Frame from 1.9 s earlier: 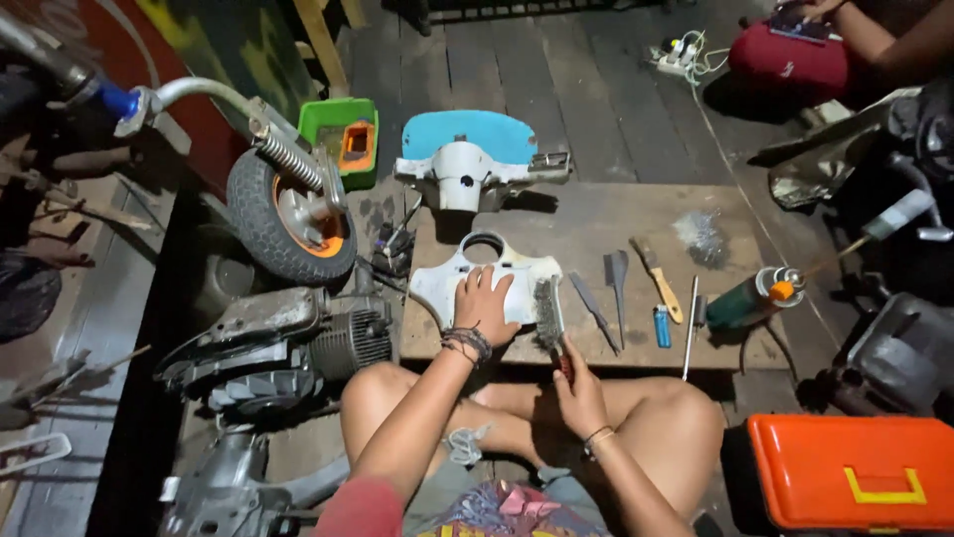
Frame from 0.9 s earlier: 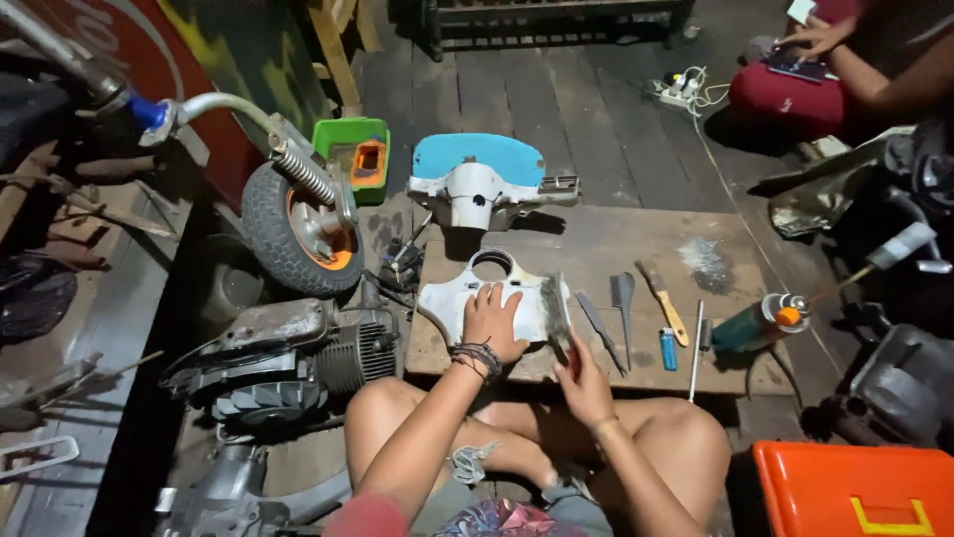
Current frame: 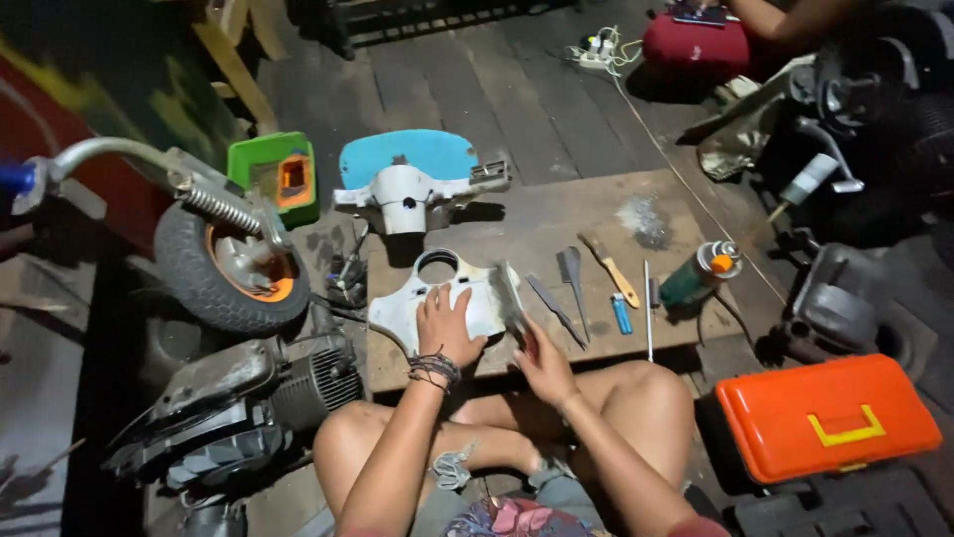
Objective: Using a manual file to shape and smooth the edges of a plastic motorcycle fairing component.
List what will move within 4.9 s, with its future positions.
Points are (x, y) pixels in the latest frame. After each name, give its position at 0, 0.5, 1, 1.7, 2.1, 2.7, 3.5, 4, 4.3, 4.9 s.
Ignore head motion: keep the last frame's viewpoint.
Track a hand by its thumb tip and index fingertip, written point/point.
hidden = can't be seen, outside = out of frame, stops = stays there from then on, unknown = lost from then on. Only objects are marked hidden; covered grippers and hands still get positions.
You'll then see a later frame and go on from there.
wire brush with red handle: (513, 309) (518, 319) (519, 326) (503, 290) (518, 326) (513, 310) (509, 299) (507, 293) (523, 337) (513, 316)
right hand: (515, 356)/(524, 315) (521, 365)/(527, 323) (519, 373)/(529, 330) (505, 337)/(517, 295) (521, 373)/(529, 330) (517, 356)/(527, 319) (517, 348)/(521, 304) (516, 339)/(521, 296) (528, 385)/(536, 340) (518, 365)/(524, 325)

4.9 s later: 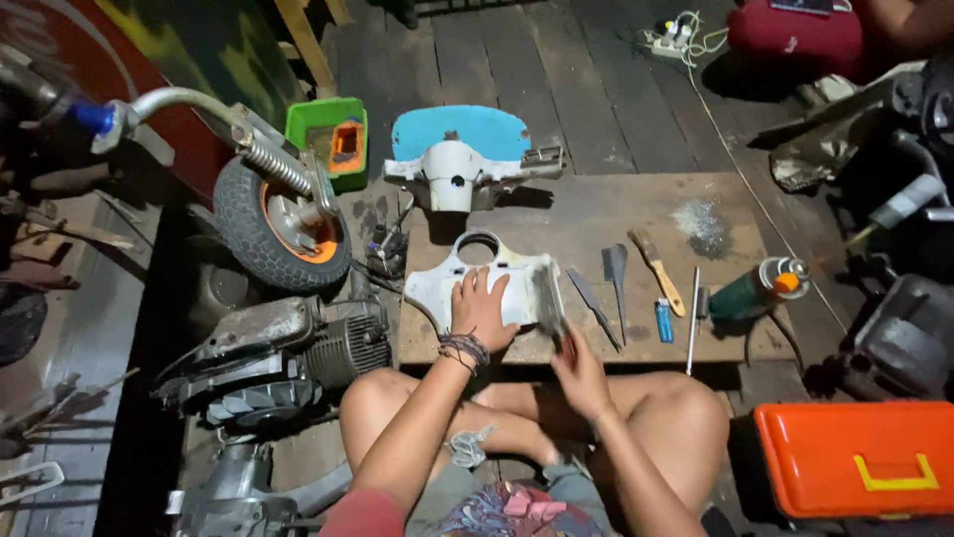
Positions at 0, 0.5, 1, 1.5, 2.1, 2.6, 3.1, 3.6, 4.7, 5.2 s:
wire brush with red handle: (555, 310) (558, 319) (556, 330) (556, 328) (557, 325) (555, 324) (555, 305) (556, 294) (553, 299) (547, 287)
right hand: (554, 360)/(565, 321) (555, 366)/(568, 325) (550, 374)/(567, 334) (554, 378)/(568, 339) (554, 377)/(571, 334) (553, 378)/(568, 333) (556, 357)/(566, 315) (554, 340)/(564, 301) (551, 349)/(565, 310) (544, 336)/(559, 296)

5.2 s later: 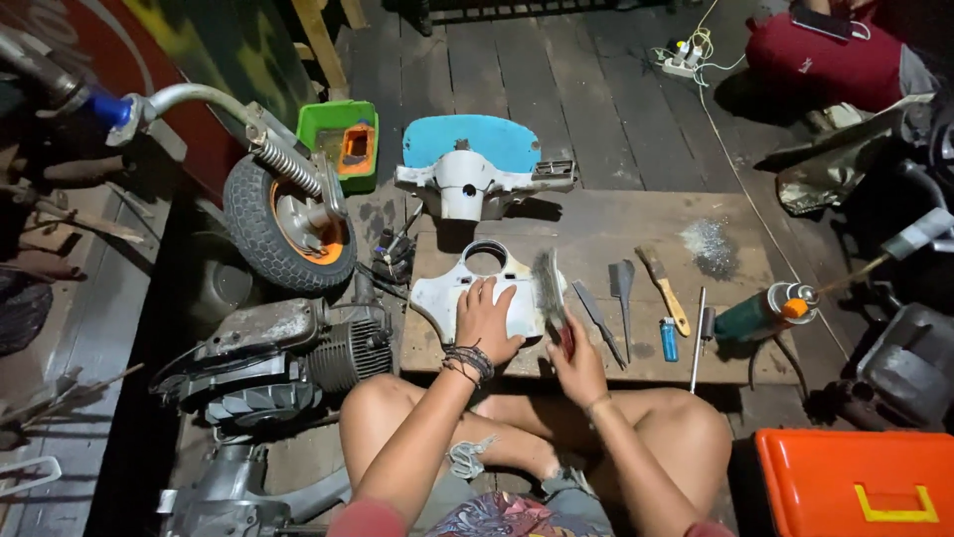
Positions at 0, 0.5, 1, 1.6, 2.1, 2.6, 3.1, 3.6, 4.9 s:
right hand: (549, 348)/(566, 308) (547, 342)/(563, 303) (545, 330)/(561, 292) (544, 337)/(560, 297) (545, 334)/(563, 295) (547, 340)/(563, 301) (546, 349)/(562, 312) (539, 362)/(551, 322) (547, 338)/(564, 297)

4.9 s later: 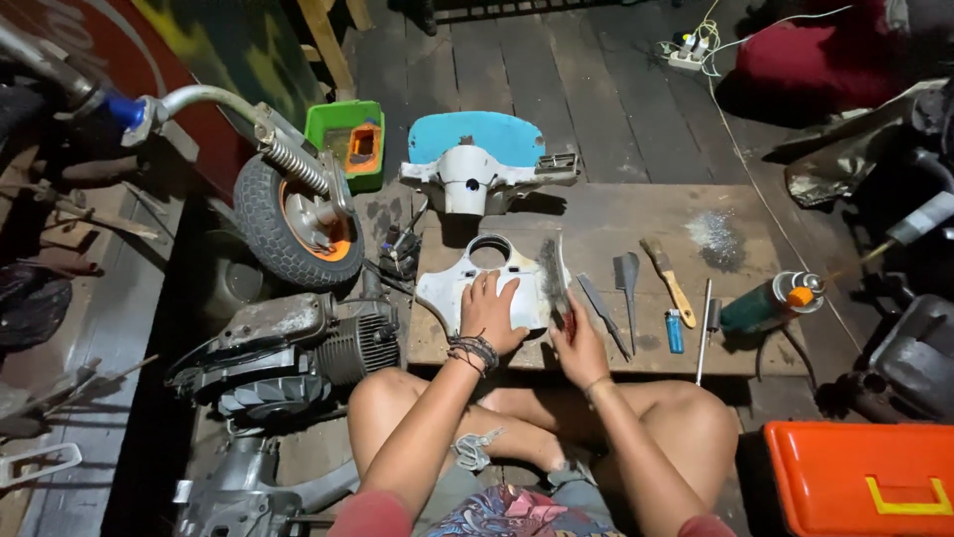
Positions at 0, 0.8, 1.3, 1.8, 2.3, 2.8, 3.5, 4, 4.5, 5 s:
wire brush with red handle: (559, 282) (565, 333) (564, 331) (564, 323) (567, 310) (561, 289) (562, 325) (560, 311) (558, 312) (556, 293)
right hand: (553, 333)/(569, 292) (559, 383)/(576, 340) (552, 381)/(573, 341) (556, 372)/(574, 335) (556, 359)/(574, 315) (552, 339)/(571, 299) (553, 376)/(574, 331) (551, 359)/(571, 316) (551, 362)/(569, 321) (550, 346)/(566, 301)

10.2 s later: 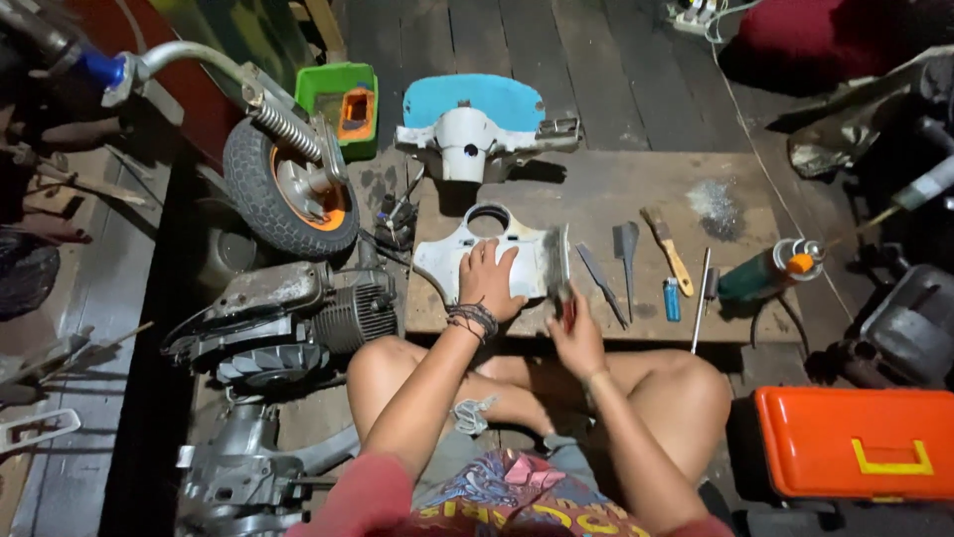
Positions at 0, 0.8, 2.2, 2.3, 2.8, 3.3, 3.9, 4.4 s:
wire brush with red handle: (560, 274) (563, 279) (561, 280) (561, 261) (562, 266) (559, 270) (560, 251) (560, 258)
right hand: (548, 322)/(570, 284) (550, 326)/(571, 283) (548, 329)/(569, 288) (545, 309)/(568, 268) (544, 314)/(567, 273) (546, 319)/(568, 278) (546, 304)/(569, 262) (545, 305)/(568, 262)

